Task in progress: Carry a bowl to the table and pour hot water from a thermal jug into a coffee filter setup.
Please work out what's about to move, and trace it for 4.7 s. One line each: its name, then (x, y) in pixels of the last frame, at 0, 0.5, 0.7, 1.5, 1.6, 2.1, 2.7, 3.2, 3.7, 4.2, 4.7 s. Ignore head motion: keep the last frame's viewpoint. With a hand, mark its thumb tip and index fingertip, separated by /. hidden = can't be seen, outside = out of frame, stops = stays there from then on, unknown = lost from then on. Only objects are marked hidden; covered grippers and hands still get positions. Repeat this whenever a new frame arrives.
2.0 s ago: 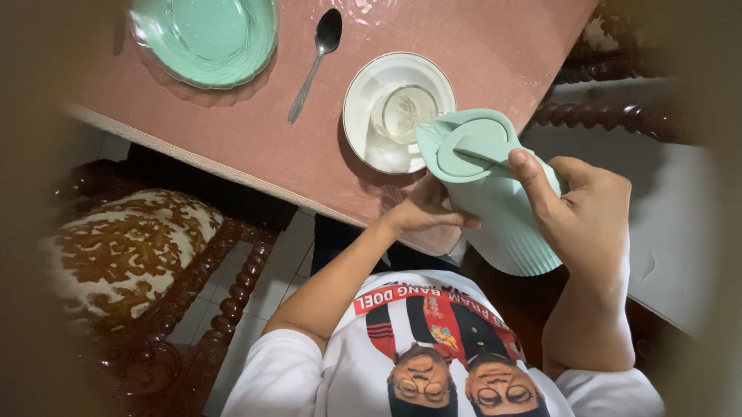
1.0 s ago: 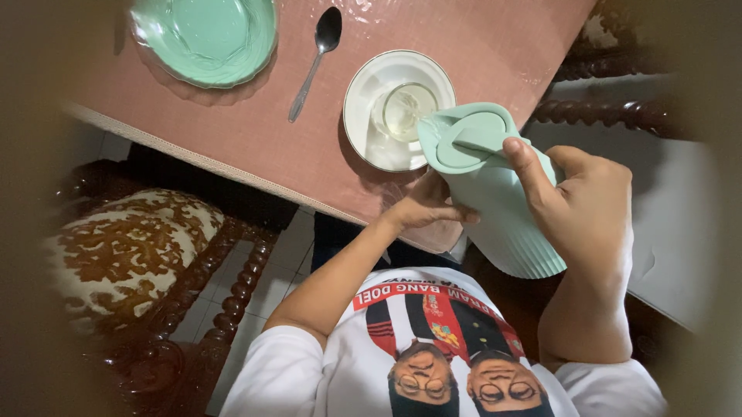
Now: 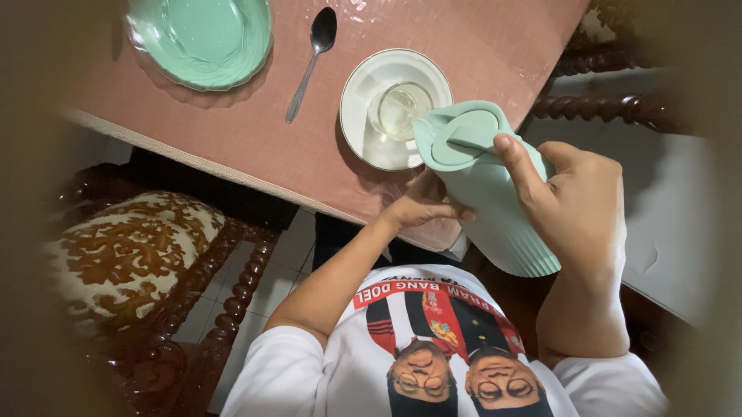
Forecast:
mint green thermal jug: (492, 189) (490, 189) (490, 189) (488, 188) (489, 188) (487, 188) (497, 183) (507, 181) (607, 153) outside outside
left hand: (467, 218)/(463, 154) (465, 217)/(463, 159) (465, 217)/(463, 159) (463, 217)/(465, 162) (463, 216)/(464, 161) (461, 216)/(463, 160) (474, 219)/(464, 155) (500, 233)/(485, 155) (587, 231)/(599, 104) (569, 53)/outside outside
right hand: (499, 139)/(539, 188) (498, 139)/(541, 186) (498, 138)/(537, 186) (498, 138)/(535, 181) (499, 138)/(538, 183) (498, 138)/(538, 186) (525, 142)/(542, 182) (577, 163)/(567, 179) outside/(690, 209) outside/(681, 80) outside

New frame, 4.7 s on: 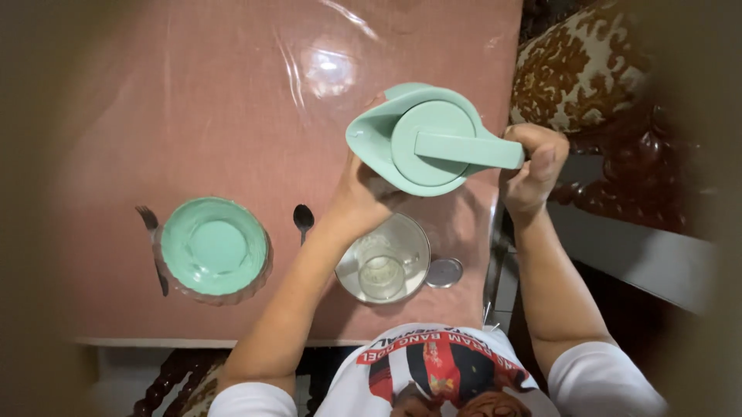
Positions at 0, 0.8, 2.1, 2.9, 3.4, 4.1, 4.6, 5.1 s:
mint green thermal jug: (427, 141) (420, 120) (419, 110) stops
white saucer bowl with dark rim: (384, 257) (384, 257) (384, 257) (384, 257) (384, 257) (384, 257) (384, 257) (389, 242)
clear glass mug: (380, 271) (380, 271) (380, 271) (380, 271) (380, 271) (380, 271) (380, 271) (393, 250)
round metal cup lid: (443, 272) (443, 272) (443, 272) (451, 304) (406, 296) (389, 270) (390, 275) (396, 261)
left hand: (422, 197)/(381, 108) (427, 163)/(381, 87) (439, 297)/(413, 269) (407, 305)/(372, 276) (384, 312)/(359, 270) (385, 303)/(361, 261) (385, 304)/(361, 261) (345, 260)/(339, 255)
right hand: (545, 148)/(513, 162) (520, 110)/(502, 133) (435, 293)/(445, 249) (439, 317)/(446, 275) (406, 319)/(419, 274) (388, 293)/(408, 267) (399, 300)/(412, 266) (438, 229)/(434, 226)

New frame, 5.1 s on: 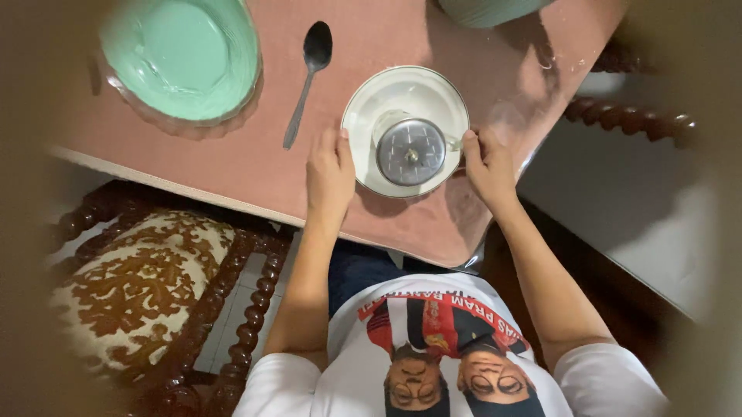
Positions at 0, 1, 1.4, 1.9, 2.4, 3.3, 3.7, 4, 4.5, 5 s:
white saucer bowl with dark rim: (405, 130) (359, 38) outside outside outside outside outside outside outside hidden
clear glass mug: (405, 141) (358, 56) outside outside outside outside outside outside outside hidden
round metal cup lid: (410, 152) (359, 64) outside outside outside outside outside outside outside hidden
left hand: (346, 132)/(338, 125) (280, 34)/(273, 45) outside outside outside (307, 66)/outside (388, 209)/(344, 174) (410, 294)/(367, 272) (351, 403)/(309, 394) outside
right hand: (468, 133)/(461, 130) (437, 54)/(431, 46) outside outside outside (380, 125)/(393, 72) (414, 234)/(425, 181) (429, 310)/(437, 267) (368, 390)/(359, 364) outside/(233, 413)

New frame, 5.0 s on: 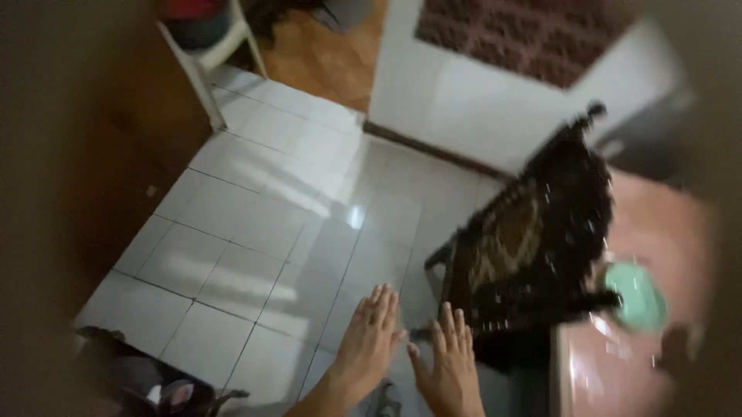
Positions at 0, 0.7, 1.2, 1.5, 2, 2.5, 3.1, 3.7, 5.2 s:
left hand: (405, 330)/(394, 293) (352, 254)/(326, 231) (291, 183)/(267, 161) (286, 162)/(267, 141) (298, 103)/(279, 85) (295, 65)/(276, 46) (281, 7)/outside outside outside
right hand: (413, 343)/(435, 315) (373, 258)/(386, 226) (330, 218)/(346, 189) (319, 187)/(335, 159) (318, 118)/(332, 97) (311, 79)/(321, 57) (296, 27)/(314, 10) outside outside

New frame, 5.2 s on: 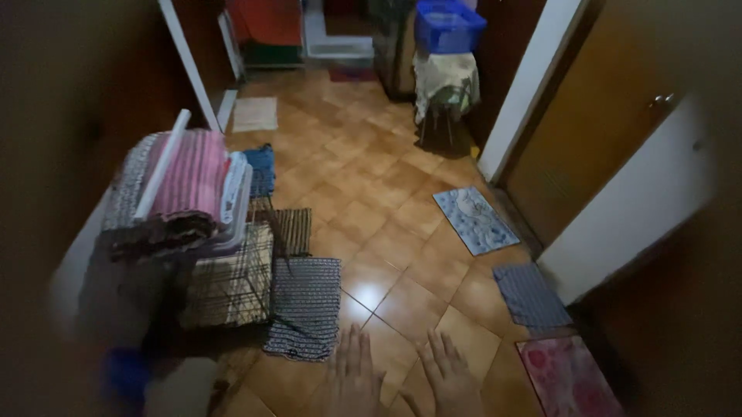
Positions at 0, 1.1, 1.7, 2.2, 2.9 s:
left hand: (383, 374)/(362, 336) (391, 209)/(381, 183) (404, 159)/(394, 139) (388, 115)/(380, 95) (373, 89)/(362, 73)
right hand: (404, 391)/(421, 343) (420, 242)/(429, 218) (420, 157)/(431, 135) (402, 124)/(412, 107) (390, 100)/(394, 87)

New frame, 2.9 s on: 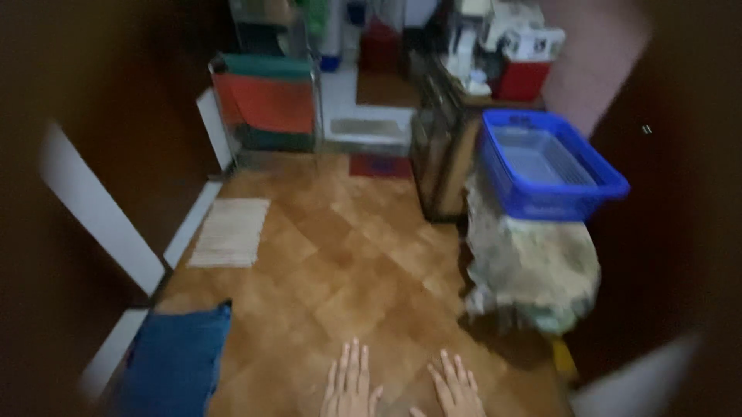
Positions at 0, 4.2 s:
left hand: (382, 390)/(362, 349) (375, 74)/(372, 64)

